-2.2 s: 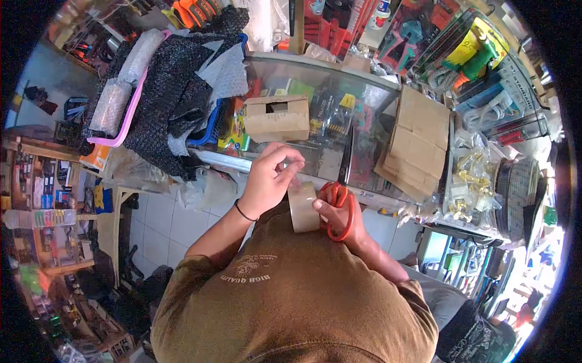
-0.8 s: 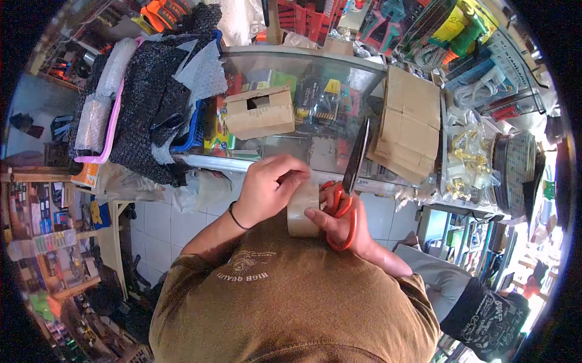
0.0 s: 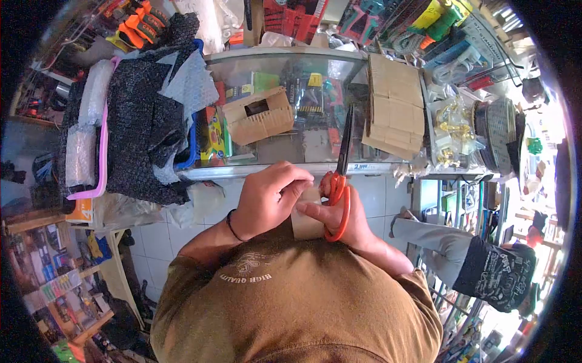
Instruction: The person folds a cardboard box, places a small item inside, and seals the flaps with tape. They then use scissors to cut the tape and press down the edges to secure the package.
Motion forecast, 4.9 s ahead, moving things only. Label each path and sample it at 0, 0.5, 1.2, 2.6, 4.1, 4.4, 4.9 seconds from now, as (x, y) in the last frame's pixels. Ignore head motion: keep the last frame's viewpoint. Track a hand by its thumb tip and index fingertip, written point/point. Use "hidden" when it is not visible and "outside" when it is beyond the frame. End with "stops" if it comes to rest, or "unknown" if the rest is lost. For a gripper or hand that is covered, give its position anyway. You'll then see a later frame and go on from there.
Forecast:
roll of clear packing tape: (307, 213) (298, 215) (284, 208) (300, 215) (295, 210) stops
orange-handled scissors: (341, 178) (331, 179) (313, 173) (323, 177) (334, 171) (365, 174) (374, 202)
left hand: (307, 183)/(306, 177) (300, 184)/(300, 179) (284, 178)/(282, 171) (300, 187)/(298, 181) (296, 181)/(292, 175) (296, 181)/(291, 176) (302, 182)/(297, 180)
right hand: (297, 208)/(328, 198) (287, 212)/(318, 199) (272, 210)/(302, 193) (287, 212)/(311, 196) (306, 205)/(323, 191) (353, 205)/(357, 188) (389, 243)/(379, 197)

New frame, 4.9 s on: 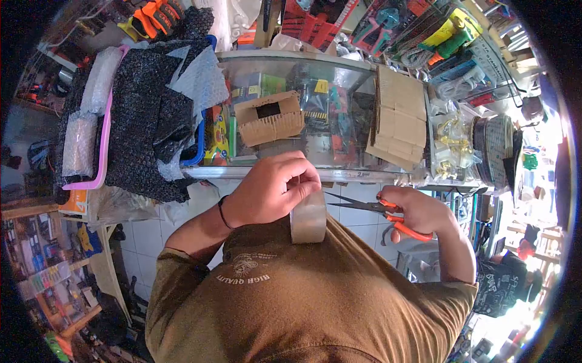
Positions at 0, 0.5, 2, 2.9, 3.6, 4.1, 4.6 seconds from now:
roll of clear packing tape: (308, 218) (309, 220) (309, 221) (307, 217) (302, 207) (298, 207) (291, 204)
orange-handled scissors: (380, 209) (370, 204) (362, 201) (362, 191) (370, 161) (342, 133) (346, 130)
left hand: (317, 187)/(312, 184) (319, 188)/(314, 184) (318, 188)/(313, 182) (313, 172)/(308, 168) (297, 159)/(297, 152) (286, 156)/(291, 152) (272, 159)/(276, 148)
right hand: (392, 248)/(384, 205) (383, 238)/(379, 202) (371, 229)/(380, 205) (370, 219)/(381, 194) (354, 174)/(367, 177) (341, 146)/(351, 134) (295, 220)/(296, 211)

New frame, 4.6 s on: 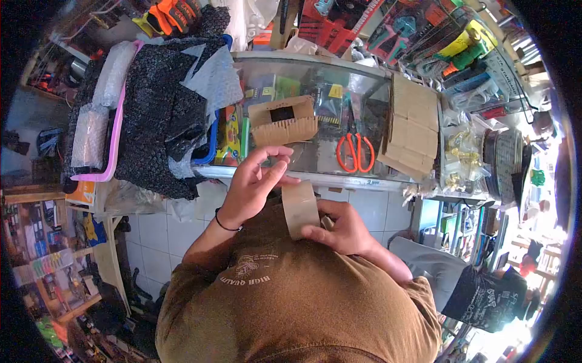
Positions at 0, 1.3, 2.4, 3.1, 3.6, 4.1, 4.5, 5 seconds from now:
small cardboard box: (283, 122) (283, 122) (292, 136) (292, 143) stops
roll of clear packing tape: (300, 210) (365, 147) stops
left hand: (284, 164)/(289, 153) (285, 174)/(282, 162) (286, 160)/(295, 116) (294, 168)/(299, 126) (297, 166)/(295, 126) stops
right hand: (303, 226)/(304, 217) (297, 174)/(300, 164) (344, 162)/(339, 165) (326, 136)/(323, 138) (323, 135)/(321, 139) (317, 138)/(321, 140) stops

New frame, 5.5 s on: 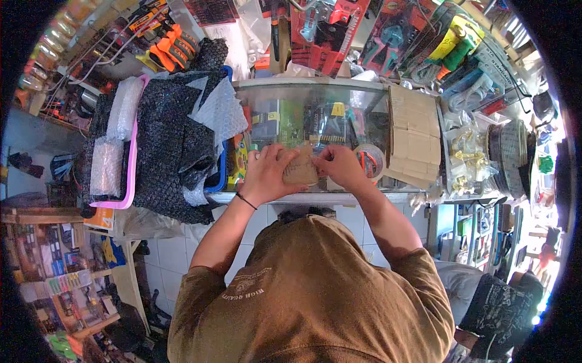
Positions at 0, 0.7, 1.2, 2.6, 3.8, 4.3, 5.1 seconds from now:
right hand: (315, 159)/(323, 163) (312, 158)/(319, 166) (312, 157)/(325, 159) (314, 170)/(316, 172) (314, 173)/(318, 168) (317, 168)/(319, 169) unknown

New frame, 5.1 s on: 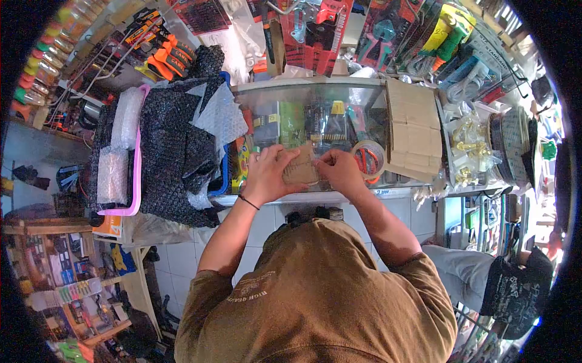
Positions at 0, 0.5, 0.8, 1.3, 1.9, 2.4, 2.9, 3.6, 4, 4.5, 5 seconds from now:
left hand: (302, 189)/(297, 152) (302, 189)/(297, 151) (302, 188)/(297, 151) (302, 188)/(297, 151) (302, 188)/(297, 151) (302, 188)/(297, 152) (302, 187)/(298, 152) (306, 189)/(310, 158) stops

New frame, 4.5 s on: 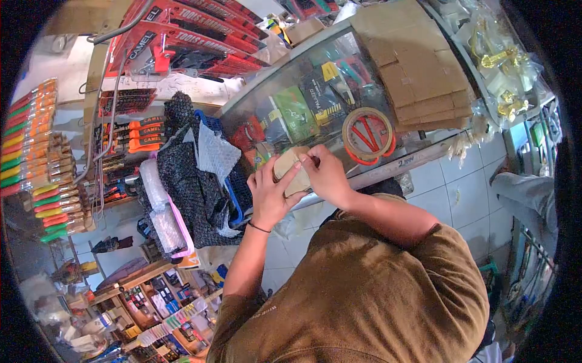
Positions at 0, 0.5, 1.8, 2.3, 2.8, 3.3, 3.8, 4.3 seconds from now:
small cardboard box: (292, 171) (292, 171) (290, 174) (287, 176) (275, 169) (279, 166) (282, 171) (277, 157)
left hand: (307, 194)/(299, 164) (306, 195)/(298, 165) (304, 195)/(295, 165) (303, 194)/(279, 159) (256, 173)/(246, 156) (255, 177)/(268, 164) (278, 202)/(267, 190) (285, 190)/(266, 189)
right hand: (303, 157)/(310, 159) (304, 153)/(313, 158) (316, 182)/(318, 178) (346, 182)/(345, 174) (345, 181)/(344, 175) (341, 180)/(345, 175) (337, 189)/(338, 180) (351, 186)/(353, 182)

